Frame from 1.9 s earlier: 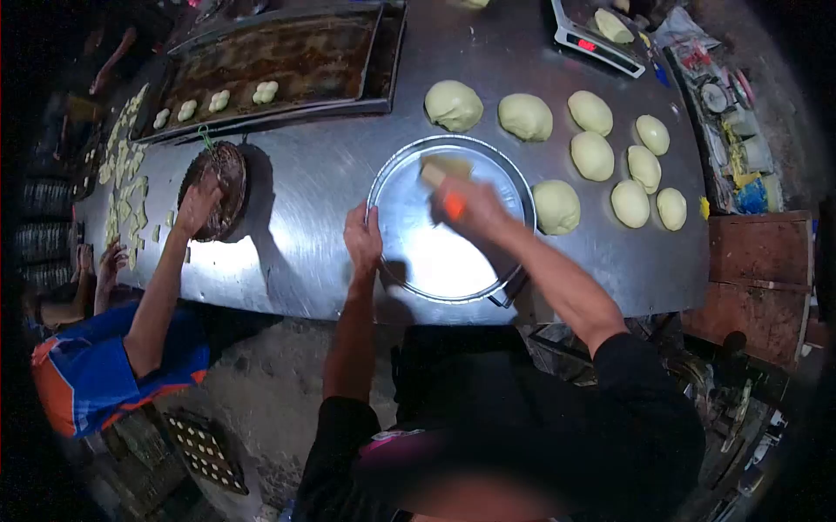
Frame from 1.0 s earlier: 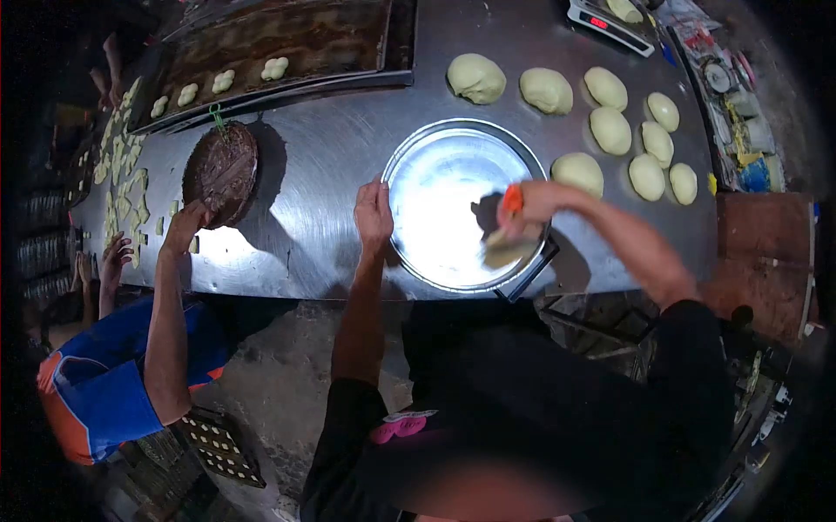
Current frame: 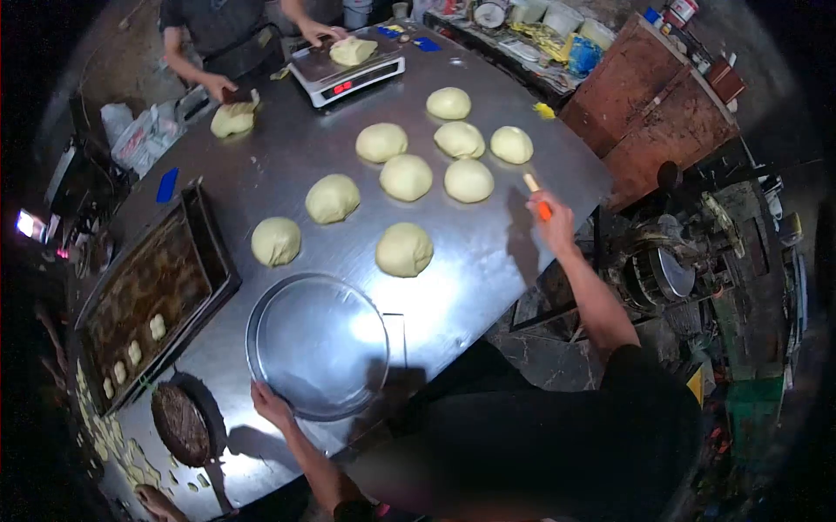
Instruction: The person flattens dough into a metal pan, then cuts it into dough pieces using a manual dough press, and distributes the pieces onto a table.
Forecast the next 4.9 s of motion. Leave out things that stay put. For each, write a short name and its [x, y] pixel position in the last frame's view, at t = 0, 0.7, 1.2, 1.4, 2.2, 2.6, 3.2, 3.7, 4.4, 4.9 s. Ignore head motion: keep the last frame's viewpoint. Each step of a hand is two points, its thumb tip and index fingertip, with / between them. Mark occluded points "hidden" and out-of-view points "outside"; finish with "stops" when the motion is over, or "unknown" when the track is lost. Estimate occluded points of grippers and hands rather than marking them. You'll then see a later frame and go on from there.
pastry brush with orange-tipped handle: [537, 194] [562, 182] stops
pale dough portion: [448, 103] [445, 101] [497, 181] [500, 254] [497, 243] stops
left hand: [259, 382]/[257, 377] [335, 443]/[320, 443] [439, 256]/[437, 248] [475, 241]/[461, 225] [515, 239]/[505, 211] [505, 275]/[489, 243] [546, 295]/[531, 263] [530, 293]/[518, 268] [490, 242]/[479, 209] [514, 308]/[518, 277]
right hand: [531, 205]/[531, 196] [449, 90]/[462, 86] [498, 166]/[487, 150] [522, 238]/[526, 230] [479, 246]/[465, 222] [496, 249]/[481, 229] [474, 235]/[468, 209] [464, 254]/[460, 225] [494, 220]/[487, 194] [525, 285]/[514, 263]

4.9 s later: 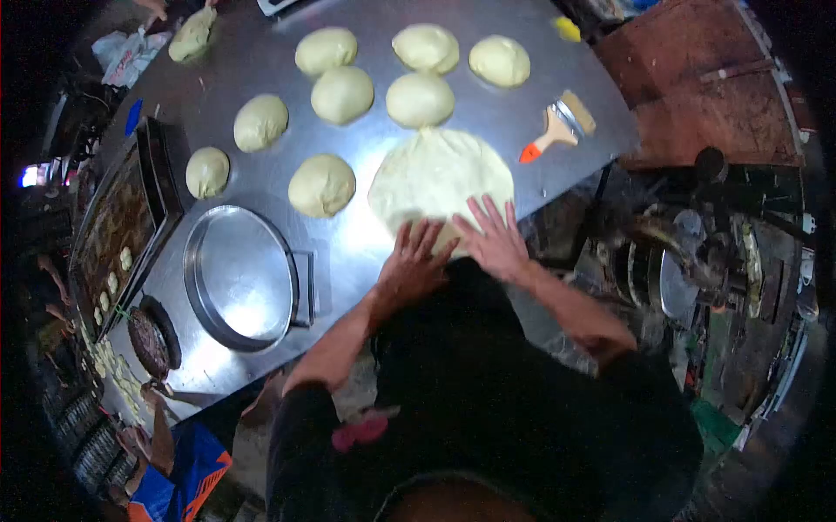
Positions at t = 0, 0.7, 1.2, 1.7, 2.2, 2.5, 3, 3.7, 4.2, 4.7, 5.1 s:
round metal pan with handle: [240, 278] [240, 278] [240, 278] [240, 278] [258, 301] [264, 305] [264, 303] [277, 310] [288, 311] [298, 315] [299, 315]
pale dough portion: [440, 189] [443, 198] [238, 291] [227, 291] [248, 311] [254, 312] [254, 310] [267, 314] [278, 316] [287, 319] [289, 320]
left hand: [442, 276]/[452, 242] [436, 167]/[433, 163] [214, 313]/[215, 287] [206, 287]/[182, 268] [252, 307]/[228, 284] [259, 320]/[235, 296] [252, 305]/[226, 283] [258, 304]/[238, 279] [267, 306]/[247, 283] [284, 299]/[270, 268] [283, 300]/[270, 269]
right hand: [464, 251]/[455, 221] [467, 184]/[461, 168] [263, 299]/[264, 258] [214, 257]/[217, 232] [225, 300]/[226, 271] [223, 283]/[228, 261] [252, 296]/[255, 264] [265, 294]/[275, 262] [261, 290]/[272, 258] [282, 295]/[298, 266] [294, 299]/[304, 266]

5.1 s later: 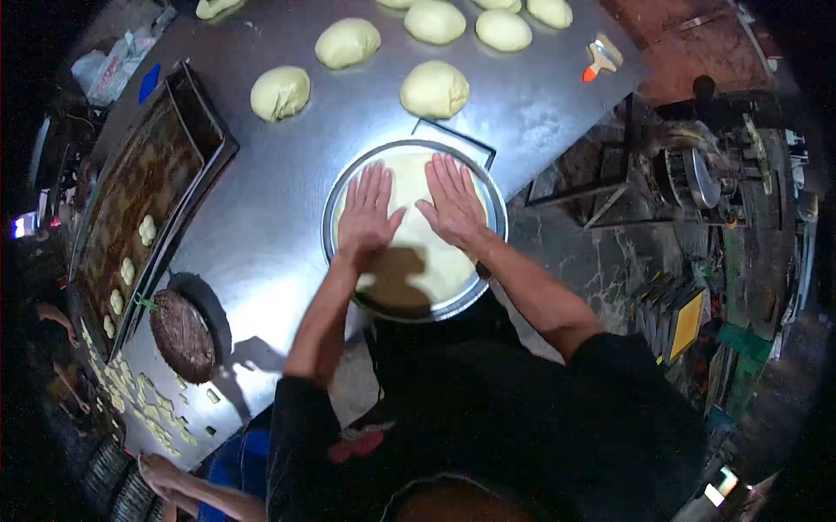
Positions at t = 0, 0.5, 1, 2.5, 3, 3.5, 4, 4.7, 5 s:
round metal pan with handle: [414, 230] [418, 226] [408, 233] [391, 230] [389, 236] [389, 247] [392, 236] [396, 235] [403, 238]
pale dough portion: [411, 230] [418, 227] [406, 234] [389, 231] [387, 236] [388, 247] [393, 235] [397, 235] [403, 238]
left hand: [403, 208]/[387, 172] [402, 217]/[378, 184] [373, 231]/[348, 205] [363, 248]/[335, 228] [365, 225]/[334, 202] [369, 221]/[345, 190] [299, 179]/[278, 158] [368, 218]/[344, 190] [393, 217]/[373, 185]
right hand: [419, 202]/[430, 162] [409, 191]/[402, 160] [395, 206]/[397, 170] [382, 200]/[379, 160] [392, 204]/[398, 168] [394, 220]/[397, 178] [353, 245]/[340, 211] [373, 215]/[370, 171] [405, 211]/[402, 172]

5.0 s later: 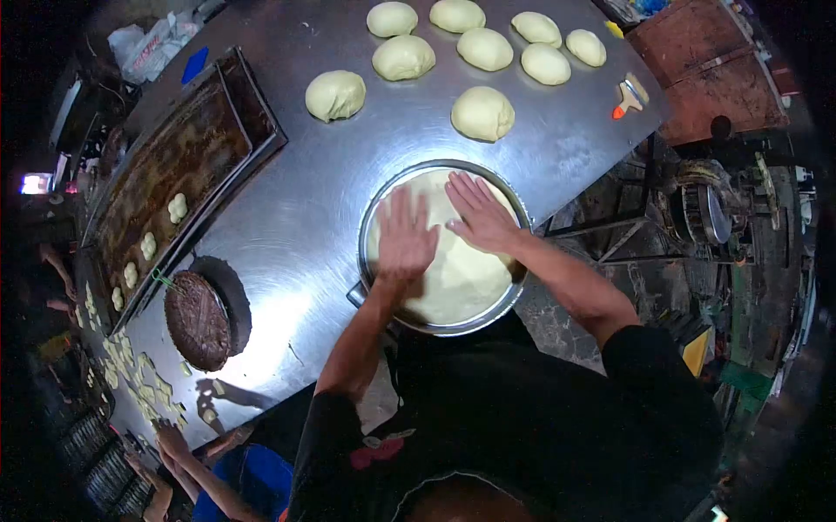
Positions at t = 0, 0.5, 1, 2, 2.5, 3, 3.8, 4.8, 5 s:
round metal pan with handle: [444, 247] [445, 234] [437, 241] [439, 257] [432, 258] [452, 250] [446, 221] [638, 252] [650, 242]
pale dough portion: [444, 247] [441, 236] [431, 244] [438, 257] [438, 257] [459, 248] [461, 224] [658, 256] [667, 246]
left hand: [437, 226]/[422, 194] [353, 220]/[349, 214] [356, 239]/[342, 218] [423, 228]/[415, 198] [404, 251]/[379, 224] [394, 223]/[383, 205] [384, 219]/[376, 204] [631, 280]/[635, 261] [650, 267]/[649, 253]
right hand: [449, 222]/[449, 185] [377, 236]/[375, 197] [407, 219]/[405, 183] [430, 223]/[430, 186] [435, 225]/[442, 188] [442, 220]/[442, 181] [539, 185]/[543, 163] [671, 288]/[664, 284] [683, 270]/[678, 268]

